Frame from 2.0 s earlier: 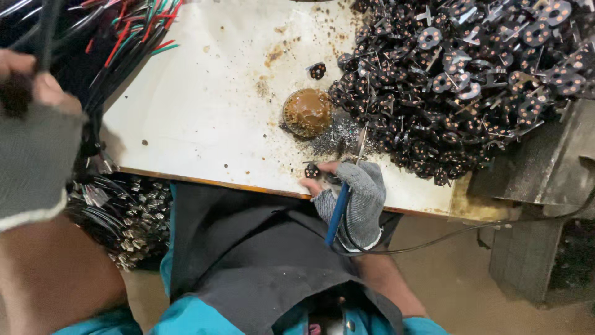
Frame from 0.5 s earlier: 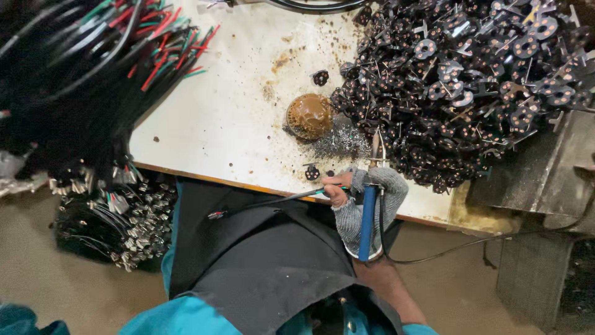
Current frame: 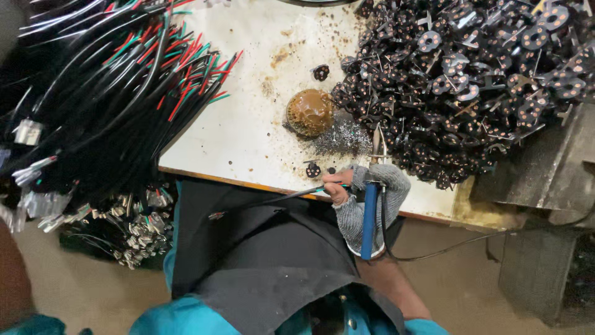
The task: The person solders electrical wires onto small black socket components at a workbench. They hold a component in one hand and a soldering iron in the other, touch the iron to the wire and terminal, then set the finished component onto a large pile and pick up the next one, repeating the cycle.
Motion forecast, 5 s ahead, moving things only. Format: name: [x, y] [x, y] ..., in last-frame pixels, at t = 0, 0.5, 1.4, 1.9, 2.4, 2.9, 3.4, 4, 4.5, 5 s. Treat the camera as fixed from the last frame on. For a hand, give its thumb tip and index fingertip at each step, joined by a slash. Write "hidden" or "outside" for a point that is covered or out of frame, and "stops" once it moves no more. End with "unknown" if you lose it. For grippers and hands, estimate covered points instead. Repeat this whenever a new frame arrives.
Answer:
blue-handled soldering iron: [372, 191] [381, 192] [369, 190] [370, 212] [382, 212] [383, 224] [371, 220] [362, 225] [364, 211] [361, 210]
black cable with red and green wires: [274, 200] [278, 202] [270, 199] [297, 205] [304, 201] [302, 202] [286, 213] stops
large bundle of black cables: [98, 107] [140, 125] stops
left hand: [117, 114]/[67, 81] [127, 217]/[85, 201] [133, 215]/[86, 200] [313, 222]/[311, 191] [311, 207]/[311, 199] [314, 213]/[317, 202] [306, 226]/[310, 203] [303, 222]/[306, 212] [296, 219]/[302, 205] [300, 216]/[292, 213]
right hand: [326, 182]/[345, 173] [361, 250]/[366, 245] [326, 184]/[357, 171] [320, 203]/[321, 199] [324, 204]/[331, 198] [329, 211]/[334, 207] [319, 221]/[327, 213] [316, 217]/[331, 212] [315, 205]/[323, 201] [313, 204]/[319, 201]

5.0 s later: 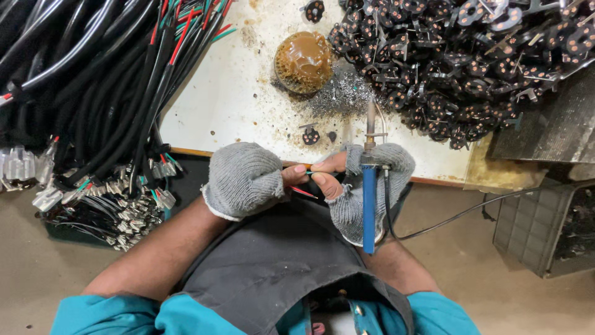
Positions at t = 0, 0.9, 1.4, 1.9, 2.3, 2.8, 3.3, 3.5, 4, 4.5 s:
blue-handled soldering iron: [369, 175] [371, 142] [344, 152] [352, 181] [347, 193] [343, 198] [344, 195] [354, 194] [340, 196] [347, 194]
black cable with red and green wires: [286, 182] [250, 79] [271, 146] [285, 147] [288, 145] [291, 144] stops
left hand: [300, 186]/[291, 183] [286, 79]/[266, 77] [288, 151]/[286, 142] [297, 153]/[294, 143] [297, 152]/[290, 141] [297, 156]/[288, 137] [297, 154]/[290, 135] stops
right hand: [314, 172]/[321, 168] [326, 128]/[357, 122] [301, 152]/[320, 131] [324, 185]/[339, 158] [326, 185]/[328, 170] [327, 189]/[326, 172] [326, 186]/[329, 167] [335, 189]/[337, 168] [325, 186]/[322, 171] [327, 191]/[328, 171]

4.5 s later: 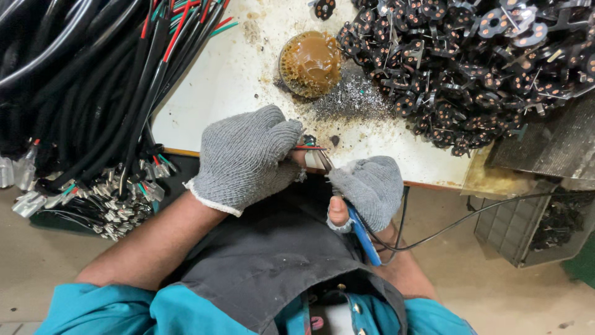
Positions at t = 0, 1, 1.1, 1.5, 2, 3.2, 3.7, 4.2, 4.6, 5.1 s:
blue-handled soldering iron: [347, 203] [347, 203] [347, 204] [357, 202] [384, 171] [375, 163] [383, 169] [387, 165] [387, 167] [383, 175]
black cable with red and green wires: [294, 148] [293, 147] [292, 147] [295, 147] [297, 147] [294, 148] [288, 156] [290, 160] [291, 164] [289, 171]
small round black socket: [309, 141] [309, 141] [309, 141] [309, 141] [309, 141] [309, 142] [318, 143] [327, 150] [325, 155] [308, 133]
left hand: [297, 162]/[293, 141] [298, 163]/[294, 138] [298, 164]/[294, 137] [297, 163]/[293, 139] [299, 153]/[293, 138] [299, 156]/[290, 142] [306, 174]/[301, 144] [315, 168]/[309, 163] [317, 173]/[308, 165] [314, 180]/[305, 171]
right hand: [326, 199]/[328, 179] [327, 209]/[330, 184] [327, 209]/[330, 185] [334, 192]/[342, 177] [356, 177]/[359, 155] [326, 159]/[372, 139] [321, 165]/[332, 155] [327, 164]/[341, 152] [329, 167]/[380, 147] [326, 175]/[343, 163]

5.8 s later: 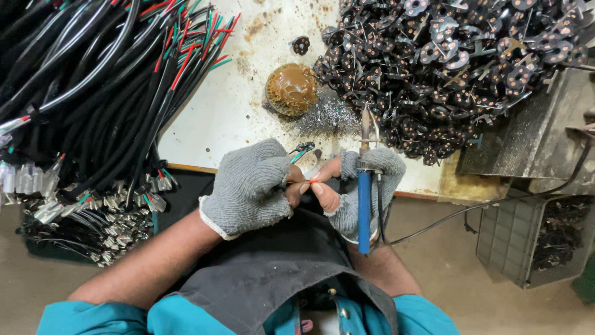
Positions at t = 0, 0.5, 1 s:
blue-handled soldering iron: [364, 178] [372, 166] [370, 166]
black cable with red and green wires: [286, 181] [232, 98] [239, 96]
small round black socket: [306, 147] [248, 64] [251, 67]
left hand: [300, 189]/[294, 183] [263, 100]/[245, 98] [271, 96]/[255, 95]
right hand: [311, 183]/[329, 169] [323, 164]/[370, 148] [324, 164]/[367, 148]

